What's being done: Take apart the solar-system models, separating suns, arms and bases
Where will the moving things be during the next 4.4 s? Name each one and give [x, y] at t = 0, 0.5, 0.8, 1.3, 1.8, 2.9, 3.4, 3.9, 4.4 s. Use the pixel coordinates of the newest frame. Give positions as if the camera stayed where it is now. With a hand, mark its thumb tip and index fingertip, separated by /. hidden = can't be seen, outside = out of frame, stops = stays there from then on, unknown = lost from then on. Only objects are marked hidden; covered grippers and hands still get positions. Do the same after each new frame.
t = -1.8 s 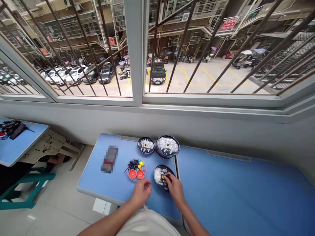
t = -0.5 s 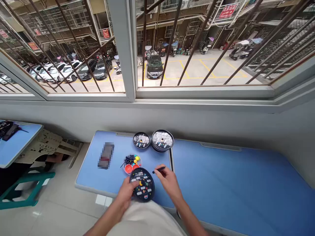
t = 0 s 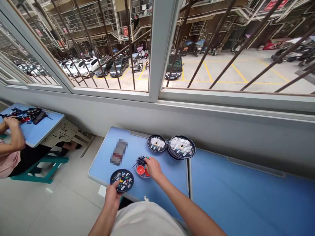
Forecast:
black round solar-system lid with planet print: [122, 180] [120, 184] [123, 185] [127, 184] [147, 176] [146, 166] [151, 170] stops
left hand: [120, 181]/[119, 177] [118, 184]/[117, 182] [121, 185]/[119, 184] [125, 182]/[124, 181] [140, 171]/[141, 171] [137, 163]/[138, 159] [142, 162]/[143, 161] [143, 161]/[143, 160] [144, 158]/[146, 163]
right hand: [148, 164]/[144, 164] [144, 160]/[141, 161] [147, 160]/[143, 160] [144, 166]/[142, 167] [155, 171]/[155, 175] [154, 163]/[152, 161] [159, 165]/[156, 161] stops

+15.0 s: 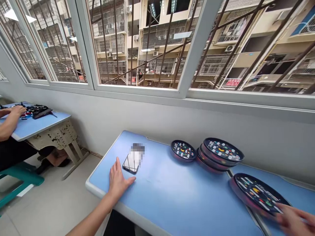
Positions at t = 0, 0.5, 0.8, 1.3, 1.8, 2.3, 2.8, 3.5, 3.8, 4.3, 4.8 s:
black round solar-system lid with planet print: [240, 191] [262, 193] stops
round red base dish holding model parts: [235, 203] [254, 202] stops
black smartphone: [133, 159] [146, 171] [159, 168] [160, 159] [159, 158] [159, 155] [158, 154] [156, 153] stops
left hand: [132, 176]/[118, 157] [146, 184]/[134, 163] [161, 183]/[144, 160] [154, 149]/[165, 156] [152, 148]/[162, 153] [152, 146]/[161, 149] [151, 146]/[159, 148] [148, 144]/[158, 147] stops

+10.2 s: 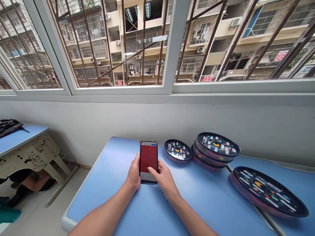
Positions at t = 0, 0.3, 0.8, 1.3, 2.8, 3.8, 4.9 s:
right hand: [148, 166]/[149, 161] [149, 165]/[149, 160] [155, 161]/[148, 158] [155, 161]/[149, 158] [149, 167]/[149, 162] stops

